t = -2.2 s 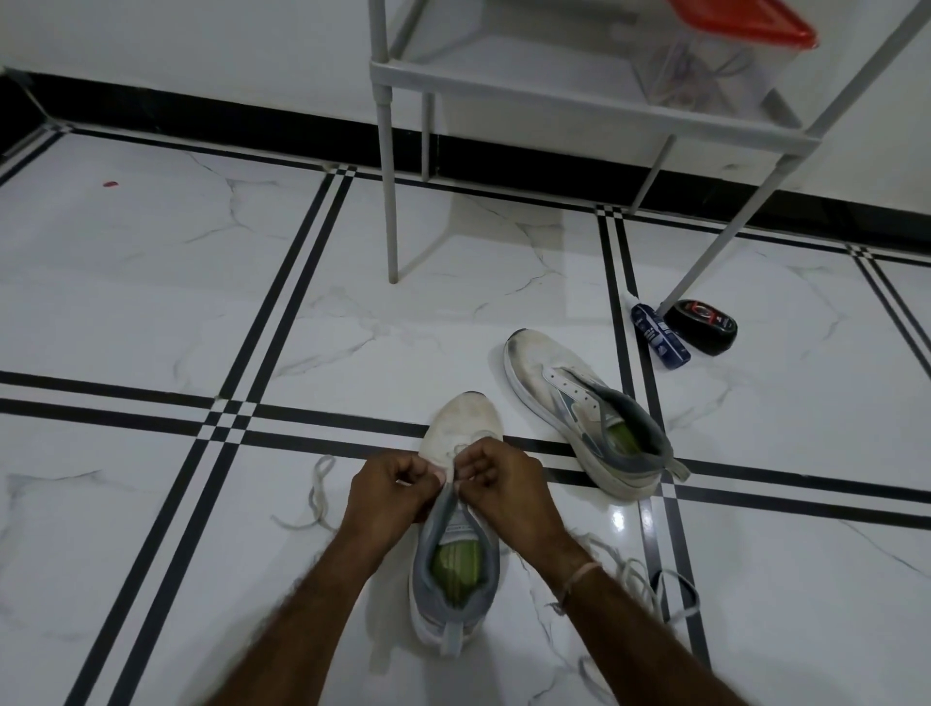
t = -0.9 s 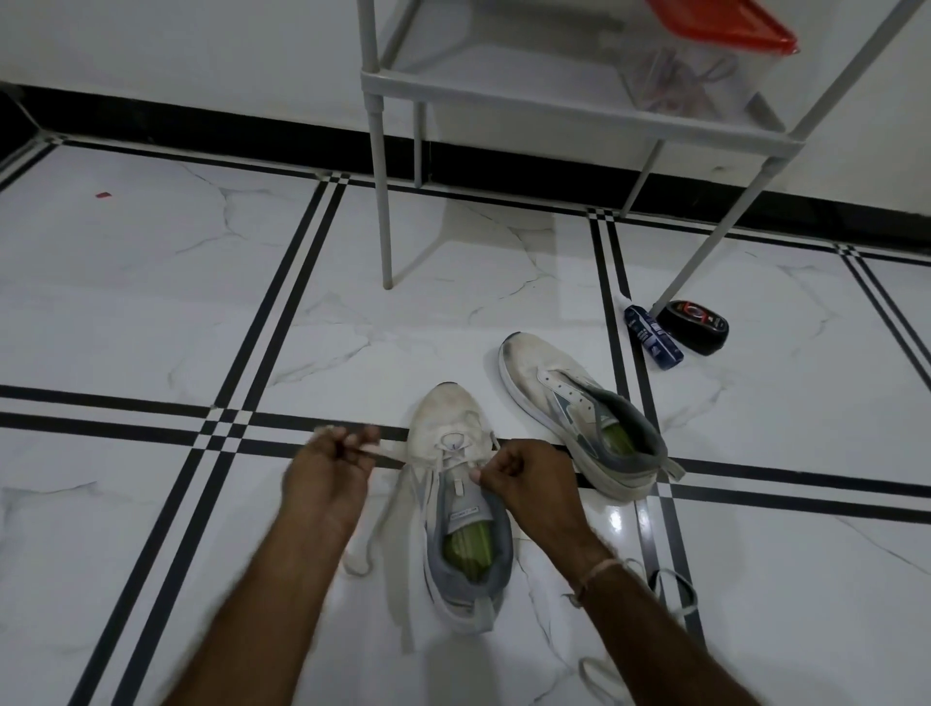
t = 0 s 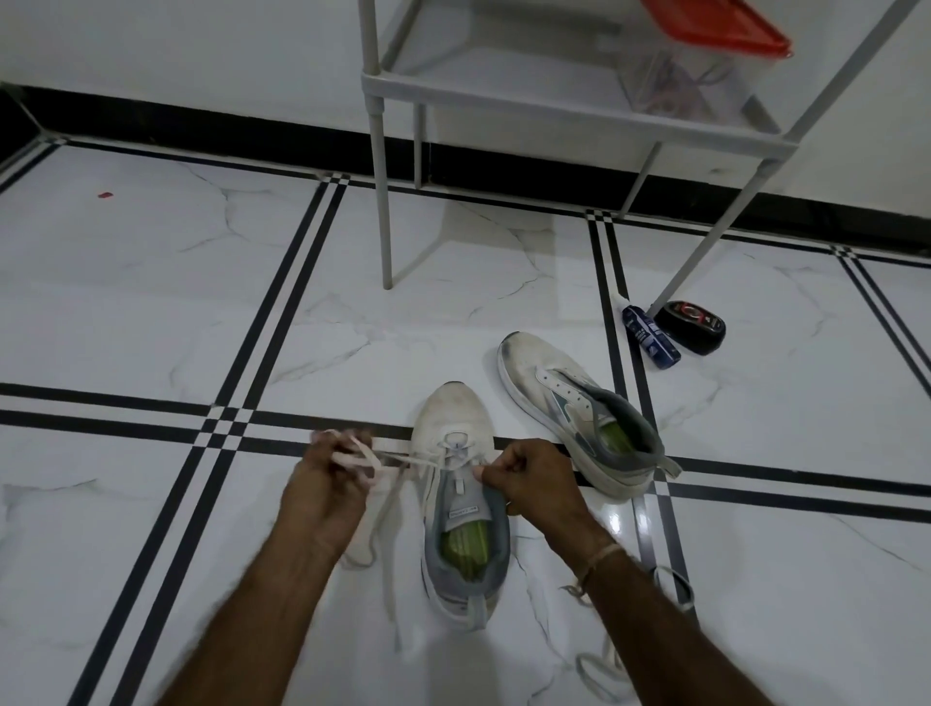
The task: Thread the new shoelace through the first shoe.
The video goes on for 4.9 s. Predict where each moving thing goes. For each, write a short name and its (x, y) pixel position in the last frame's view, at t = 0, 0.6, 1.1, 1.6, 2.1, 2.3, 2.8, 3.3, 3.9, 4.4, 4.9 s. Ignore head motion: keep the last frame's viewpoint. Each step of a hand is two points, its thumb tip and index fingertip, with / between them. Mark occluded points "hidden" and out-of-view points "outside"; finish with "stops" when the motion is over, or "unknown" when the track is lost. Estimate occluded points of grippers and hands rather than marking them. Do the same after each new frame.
white sneaker with green insole: (461, 504) (461, 504) (459, 498) (459, 498) (459, 498) (459, 498) (459, 498) (459, 504) (457, 507) (459, 508) (445, 518)
white shoelace: (387, 460) (408, 473) (406, 427) (426, 424) (424, 414) (442, 426) (436, 441) (448, 452) (455, 465) (390, 439) (468, 472)
left hand: (346, 431)/(343, 436) (399, 461)/(390, 481) (401, 423)/(405, 410) (390, 424)/(404, 433) (387, 401)/(394, 427) (427, 402)/(424, 383) (427, 415)/(416, 421) (457, 445)/(453, 450) (468, 473)/(460, 474) (475, 466)/(467, 468) (472, 485)/(455, 486)
right hand: (473, 470)/(494, 481) (478, 469)/(500, 480) (413, 456)/(421, 445) (533, 360)/(526, 370) (508, 395)/(492, 395) (487, 416)/(473, 418) (486, 432)/(483, 434) (459, 489)/(474, 467) (488, 478)/(479, 474) (482, 472)/(477, 467) (533, 427)/(530, 431)

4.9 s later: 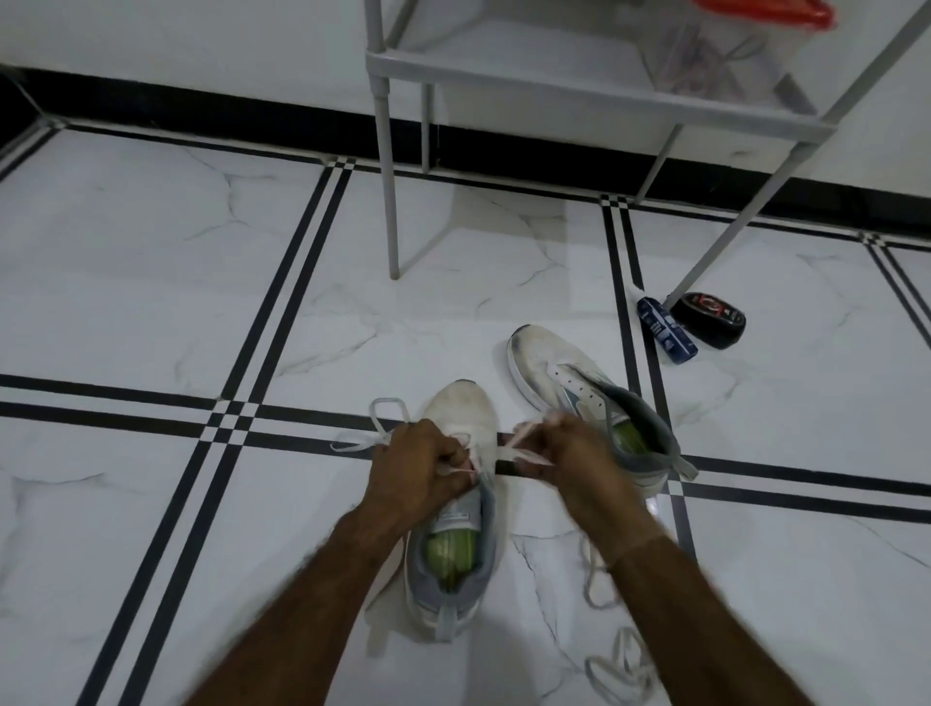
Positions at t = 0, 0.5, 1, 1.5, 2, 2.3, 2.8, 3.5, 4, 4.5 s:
white sneaker with green insole: (454, 509) (460, 494) (459, 499) (457, 502) (457, 497) (456, 496) (465, 497) (460, 501) (464, 492) (464, 491)
white shoelace: (477, 457) (487, 443) (483, 449) (480, 448) (470, 444) (451, 443) (447, 452) (444, 459) (444, 449) (405, 436)
left hand: (481, 471)/(464, 471) (477, 461)/(470, 455) (473, 468)/(433, 420) (457, 464)/(444, 455) (453, 475)/(444, 467) (436, 470)/(439, 459) (438, 465)/(447, 457) (451, 463)/(453, 464) (433, 448)/(435, 458) (322, 374)/(316, 369)
right hand: (545, 412)/(542, 416) (584, 370)/(580, 383) (562, 373)/(552, 395) (546, 385)/(546, 400) (499, 407)/(503, 403) (470, 446)/(467, 440) (463, 467)/(465, 467) (457, 461)/(460, 465) (459, 474)/(470, 442) (464, 469)/(493, 470)

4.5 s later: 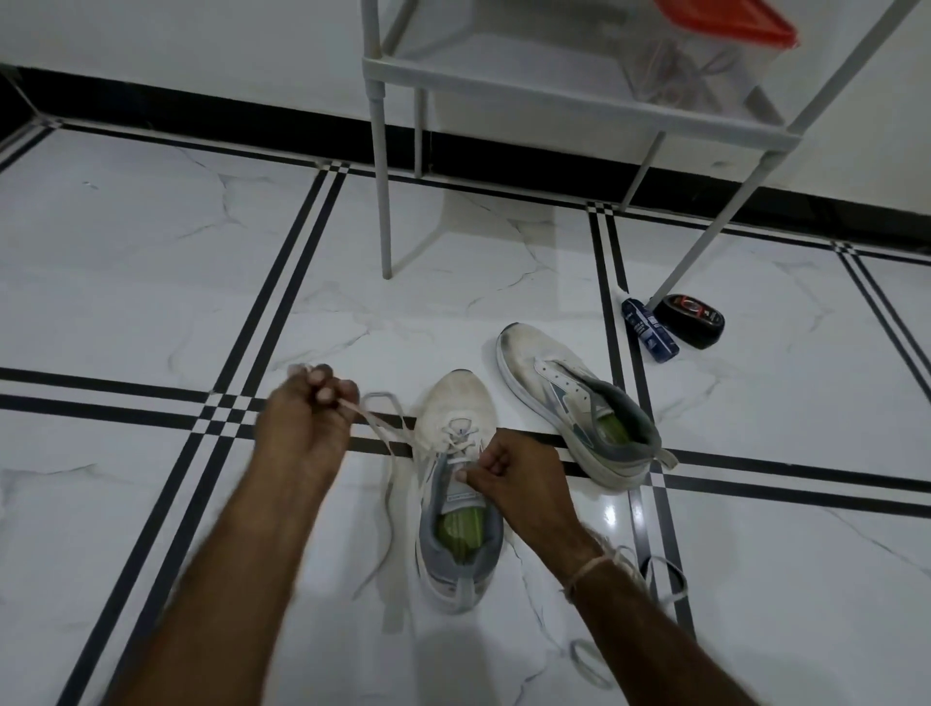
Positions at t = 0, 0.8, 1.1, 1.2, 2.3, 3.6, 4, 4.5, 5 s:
white shoelace: (400, 437) (419, 446) (409, 459) (418, 453) (456, 441) (449, 437) (463, 437) (458, 445) (458, 447)
left hand: (320, 375)/(315, 370) (417, 443)/(421, 465) (374, 438)/(387, 446) (405, 457)/(410, 454) (419, 387)/(410, 392) (447, 422)/(444, 432) (461, 441)/(462, 441) (470, 457)/(460, 451) (470, 468)/(461, 469)
right hand: (457, 471)/(485, 472) (463, 463)/(494, 467) (458, 467)/(493, 475) (465, 468)/(500, 477) (466, 398)/(467, 416) (478, 426)/(472, 428) (471, 458)/(485, 442) (491, 468)/(486, 462) (483, 470)/(478, 468)

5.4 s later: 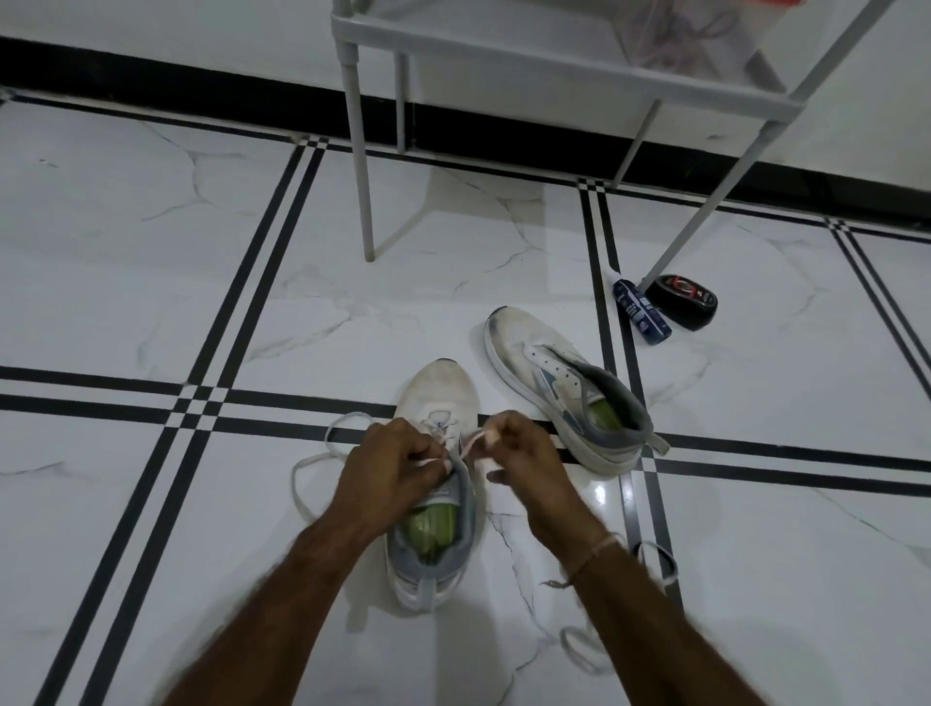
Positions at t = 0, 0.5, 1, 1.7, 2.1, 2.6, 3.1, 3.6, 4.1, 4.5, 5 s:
white sneaker with green insole: (435, 488) (449, 471) (444, 471) (426, 482) (434, 480) (442, 480) (442, 493) (446, 487) (444, 478) (438, 463) (445, 481)
white shoelace: (454, 440) (474, 432) (462, 432) (466, 435) (438, 434) (434, 447) (433, 449) (434, 448) (428, 445) (395, 436) (401, 457)
left hand: (452, 460)/(449, 464) (456, 446)/(452, 440) (439, 459)/(417, 423) (424, 461)/(410, 457) (417, 464)/(420, 447) (416, 461)/(417, 452) (425, 454)/(431, 451) (419, 461)/(425, 459) (388, 422)/(399, 438) (323, 375)/(333, 384) (313, 389)/(319, 399)
right hand: (487, 434)/(487, 442) (541, 387)/(536, 401) (511, 400)/(507, 422) (527, 398)/(518, 369) (449, 440)/(449, 437) (437, 464)/(437, 462) (436, 457)/(445, 465) (434, 467)/(439, 464) (441, 463)/(469, 455) (445, 452)/(476, 453) (455, 459)/(485, 463)

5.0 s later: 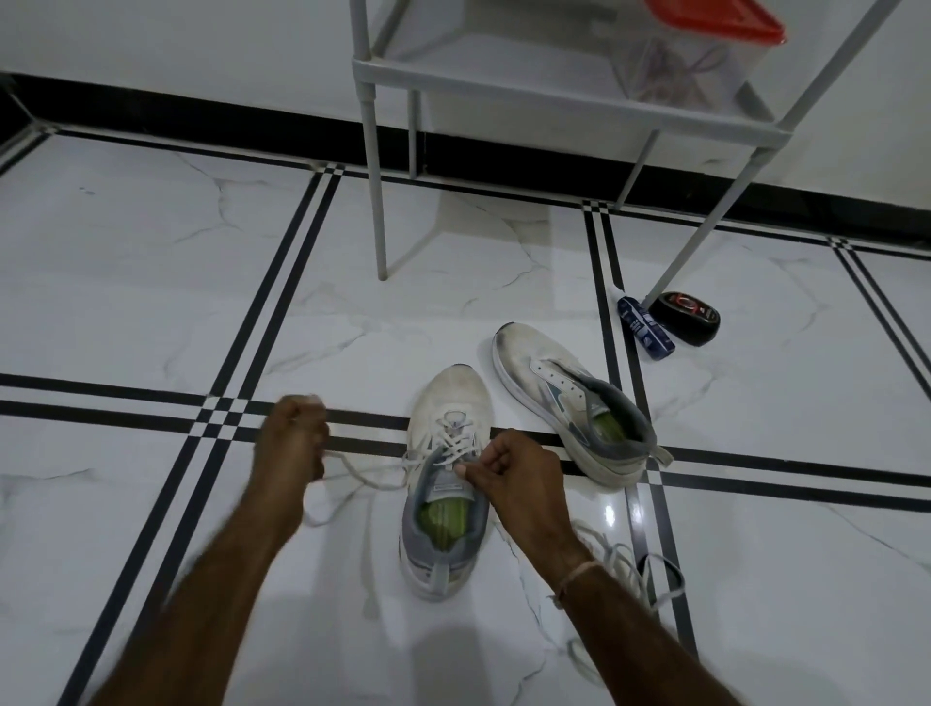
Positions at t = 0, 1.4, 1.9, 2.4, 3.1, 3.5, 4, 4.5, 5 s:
white sneaker with green insole: (445, 482) (451, 478) (451, 478) (451, 478) (451, 478) (444, 478) (443, 480) (433, 472) (429, 471)
white shoelace: (403, 461) (458, 416) (471, 408) (465, 399) (450, 428) (451, 444) (447, 434) (479, 447) (474, 447)
left hand: (318, 397)/(324, 405) (452, 416)/(446, 398) (484, 409)/(487, 407) (477, 396)/(479, 386) (447, 422)/(449, 424) (458, 460)/(452, 455) (464, 459)/(457, 462) (453, 464)/(445, 463) (440, 471)/(437, 445)
right hand: (455, 463)/(484, 466) (465, 378)/(459, 387) (490, 377)/(486, 382) (477, 386)/(463, 388) (464, 422)/(469, 416) (485, 459)/(480, 459) (477, 461)/(470, 460) (601, 343)/(602, 349) (555, 361)/(547, 381)

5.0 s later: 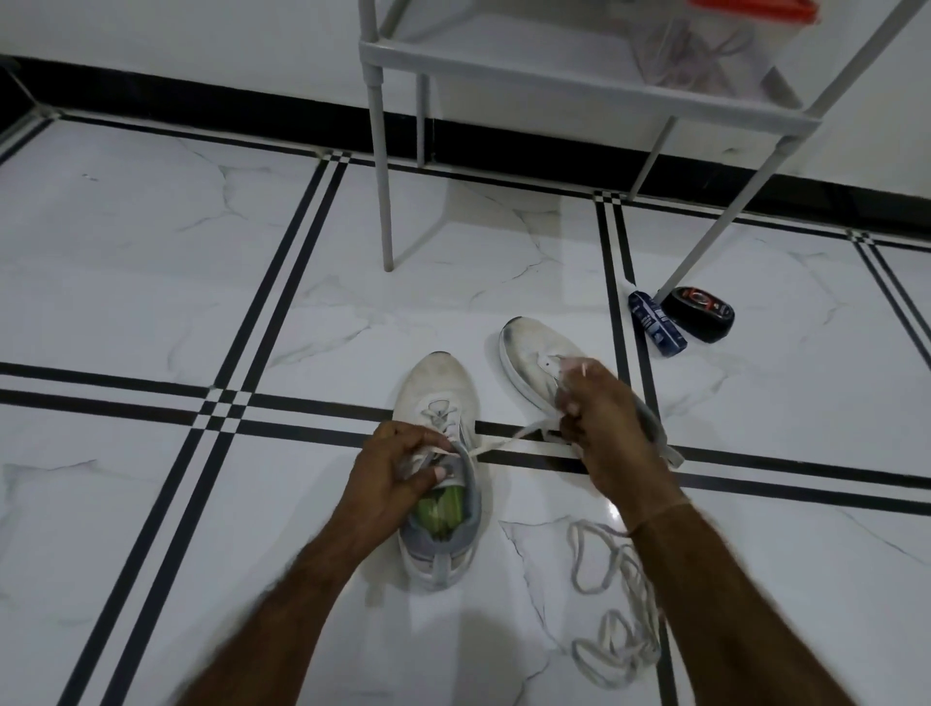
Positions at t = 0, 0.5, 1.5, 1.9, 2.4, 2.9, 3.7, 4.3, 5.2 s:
white sneaker with green insole: (438, 472) (458, 463) (459, 470) (451, 468) (458, 464) (458, 464) (458, 464) (458, 464) (454, 447)
white shoelace: (484, 447) (461, 436) (476, 442) (464, 437) (455, 410) (459, 419) (465, 427) (459, 425) (443, 419)
left hand: (449, 470)/(447, 443) (452, 473)/(440, 453) (425, 426)/(405, 473) (430, 423)/(440, 443) (456, 398)/(453, 390) (462, 399)/(471, 433) (452, 400)/(459, 435) (430, 432)/(448, 407) (431, 425)/(421, 468)
right hand: (570, 360)/(561, 380) (481, 438)/(495, 430) (504, 431)/(491, 452) (495, 411)/(481, 437) (454, 439)/(456, 416) (450, 435)/(470, 437) (457, 442)/(473, 435) (473, 424)/(478, 441) (496, 418)/(515, 442)

